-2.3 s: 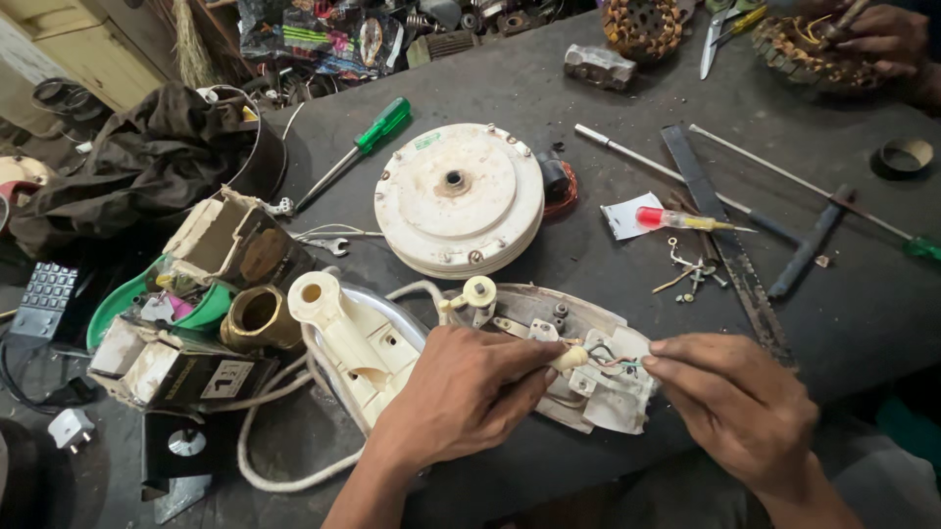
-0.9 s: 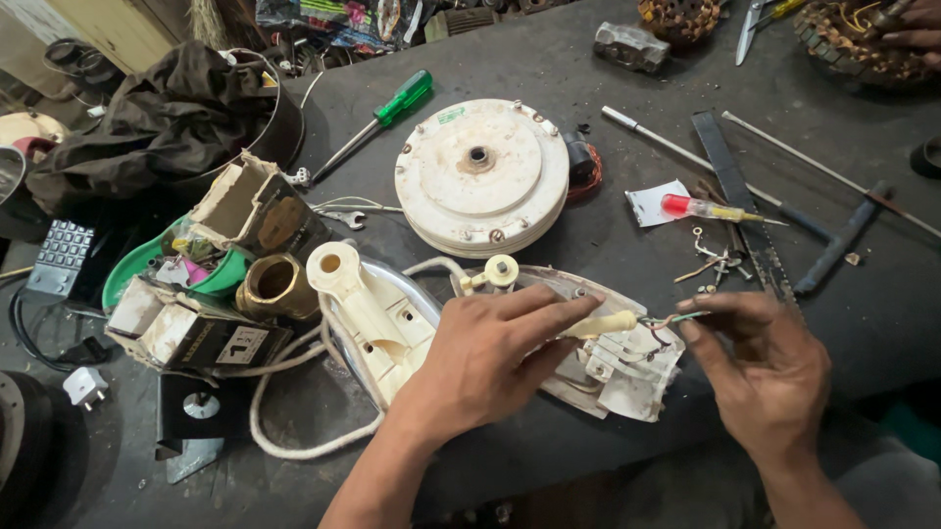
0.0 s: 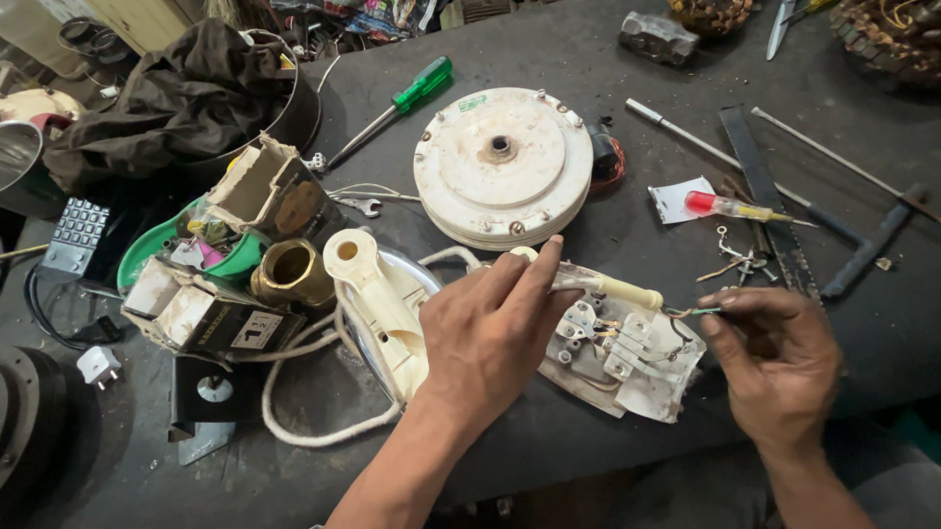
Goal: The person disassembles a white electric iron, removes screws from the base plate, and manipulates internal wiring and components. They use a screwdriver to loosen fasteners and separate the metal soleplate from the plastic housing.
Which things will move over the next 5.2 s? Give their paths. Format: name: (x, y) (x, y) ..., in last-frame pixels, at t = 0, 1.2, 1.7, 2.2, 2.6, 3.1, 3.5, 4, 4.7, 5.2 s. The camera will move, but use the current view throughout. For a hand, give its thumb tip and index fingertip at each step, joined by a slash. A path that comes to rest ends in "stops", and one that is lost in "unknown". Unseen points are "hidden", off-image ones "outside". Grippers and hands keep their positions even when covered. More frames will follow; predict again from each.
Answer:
white power cord with cream sleeve: (631, 294) (648, 287) (652, 290) (651, 294) (656, 293) (638, 285) (650, 282) (620, 284) (599, 279) (665, 281)
left hand: (575, 294)/(556, 234) (551, 294)/(575, 246) (568, 302)/(586, 256) (573, 303)/(586, 255) (573, 302)/(588, 251) (611, 314)/(633, 278) (643, 357)/(720, 307) (638, 358)/(711, 294) (655, 352)/(695, 284) (649, 348)/(690, 298)
right hand: (710, 323)/(735, 302) (709, 335)/(736, 303) (701, 345)/(713, 310) (721, 348)/(726, 318) (735, 335)/(712, 309) (705, 335)/(714, 312) (691, 366)/(689, 346) (661, 385)/(678, 385) (703, 241)/(710, 215) (720, 238)/(717, 217)

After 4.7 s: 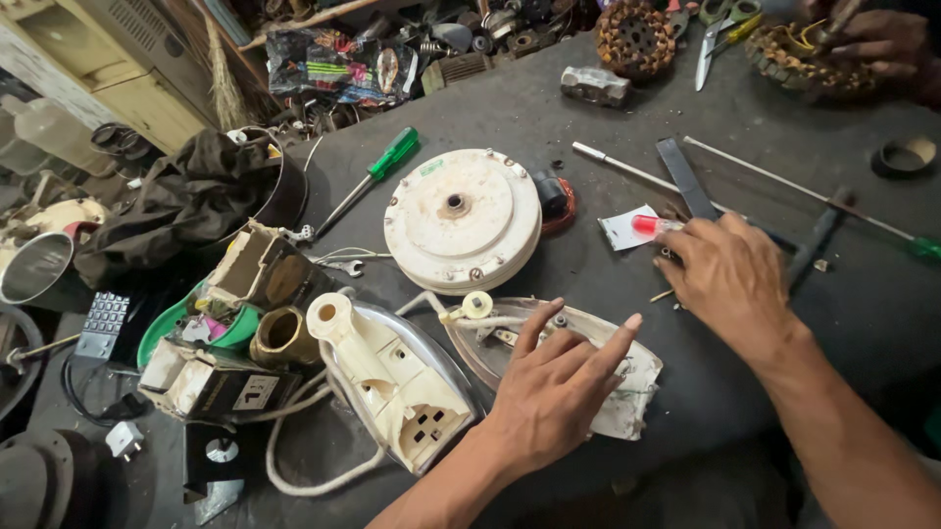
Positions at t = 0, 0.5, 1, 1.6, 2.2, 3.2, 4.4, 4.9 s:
white power cord with cream sleeve: (529, 323) (571, 331) stops
short white wire with ring terminals: hidden hidden hidden (641, 305) (594, 343) (583, 343) (593, 355) (593, 360)
small metal screw: hidden hidden hidden hidden (678, 301) (683, 301) (593, 357) hidden
left hand: (615, 380)/(635, 314) (609, 377)/(634, 327) (599, 397)/(636, 350) (589, 366)/(601, 312) (590, 366)/(595, 296) (588, 354)/(590, 294) (587, 365)/(587, 297) (592, 367)/(586, 296)
right hand: (663, 265)/(666, 240) (676, 262)/(670, 243) (669, 280)/(660, 260) (637, 314)/(639, 293) (610, 367)/(600, 337) (693, 312)/(696, 286) (607, 370)/(596, 332) (608, 374)/(596, 336)

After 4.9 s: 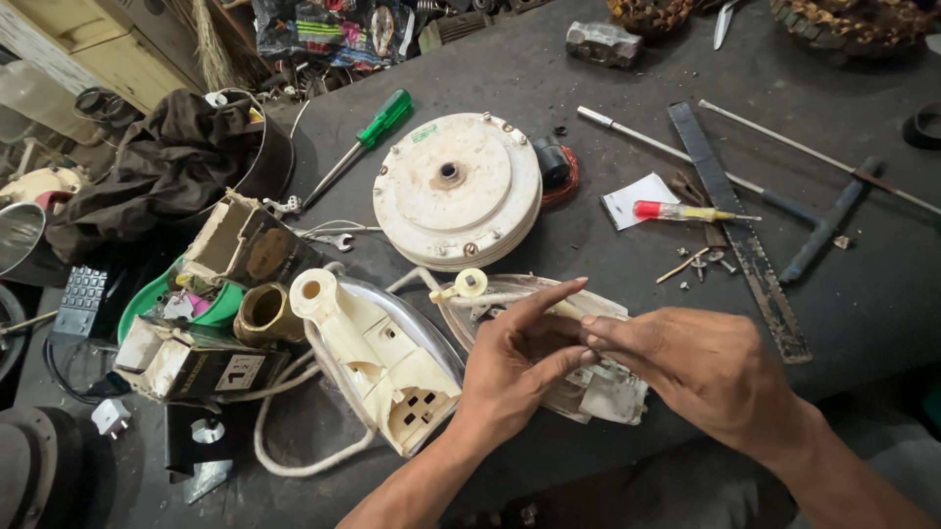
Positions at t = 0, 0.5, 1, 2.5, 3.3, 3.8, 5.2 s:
short white wire with ring terminals: (591, 348) (593, 350) (590, 352) (597, 356) (645, 392) (640, 397) (632, 400)
left hand: (590, 355)/(585, 279) (588, 354)/(579, 287) (583, 354)/(578, 295) (569, 370)/(569, 269) (628, 405)/(658, 326) (617, 409)/(649, 317) (613, 406)/(639, 311)
right hand: (606, 363)/(595, 323) (608, 362)/(596, 324) (613, 372)/(595, 340) (628, 374)/(606, 340) (671, 394)/(662, 379) (659, 395)/(661, 368) (650, 396)/(650, 375)

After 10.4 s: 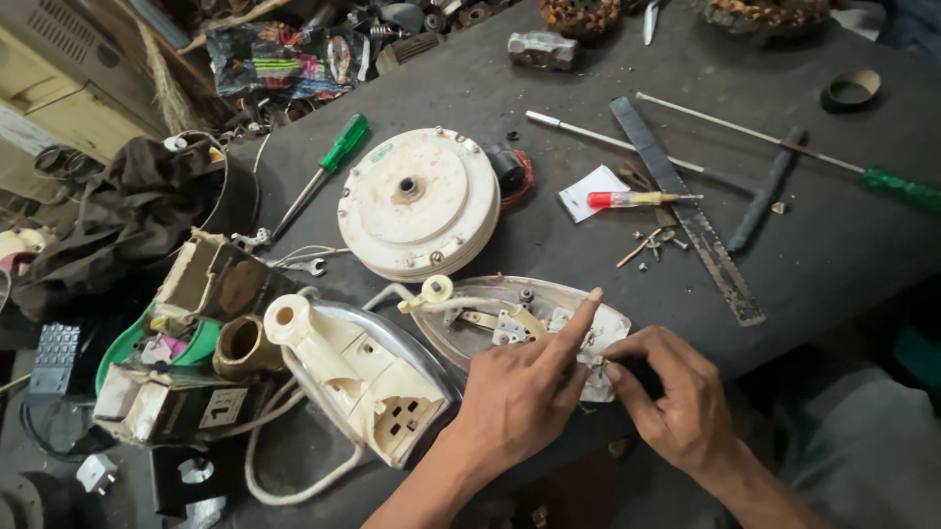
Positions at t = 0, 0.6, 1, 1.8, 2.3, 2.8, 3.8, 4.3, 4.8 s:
white power cord with cream sleeve: (529, 322) (529, 322) (529, 322) (529, 322) (522, 315) (508, 314) (507, 311) (504, 312) (498, 318)
left hand: (578, 371)/(590, 286) (575, 374)/(589, 286) (575, 372)/(590, 285) (566, 362)/(585, 288) (561, 355)/(583, 281) (550, 351)/(571, 280) stops
right hand: (610, 364)/(620, 353) (610, 364)/(612, 353) (608, 362)/(614, 354) (606, 362)/(611, 355) (612, 365)/(615, 352) (619, 357)/(612, 351) (614, 364)/(613, 353) (621, 367)/(616, 353) (612, 397)/(613, 372)

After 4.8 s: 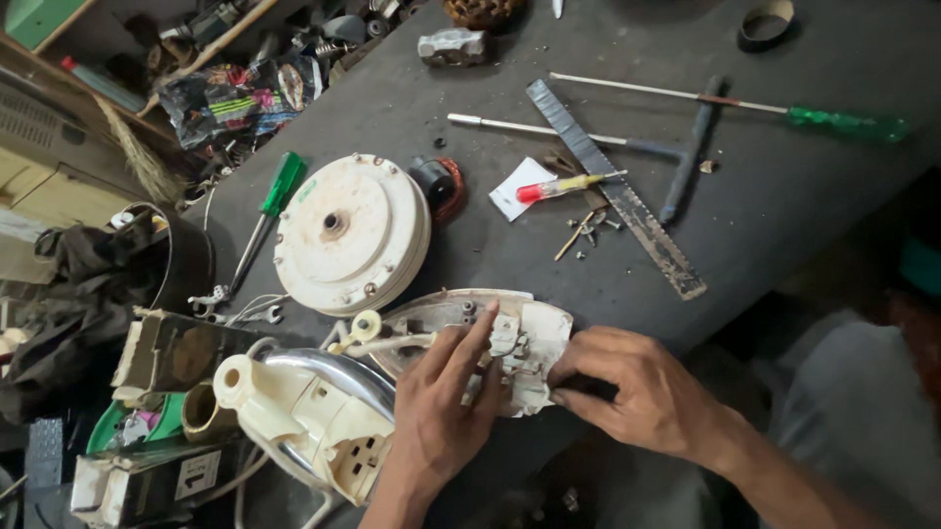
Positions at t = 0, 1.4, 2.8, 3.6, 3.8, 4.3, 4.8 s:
opened iron base with white terminal block: (470, 353) (461, 365) stops
white power cord with cream sleeve: (438, 341) (429, 347) (435, 348) (434, 347) (436, 347) (457, 348) (457, 348)
short white wire with ring terminals: (551, 388) (551, 375) (520, 411) (548, 371) (556, 371) (562, 365) (562, 365)
left hand: (496, 366)/(490, 301) (493, 379)/(490, 315) (491, 384)/(486, 310) (490, 373)/(487, 311) (496, 379)/(491, 314) (557, 408)/(550, 339) (550, 407)/(526, 330)
right hand: (560, 401)/(557, 375) (580, 380)/(581, 357) (541, 430)/(528, 418) (577, 360)/(573, 347) (586, 352)/(576, 343) (597, 327)/(589, 310) (573, 232)/(572, 212)

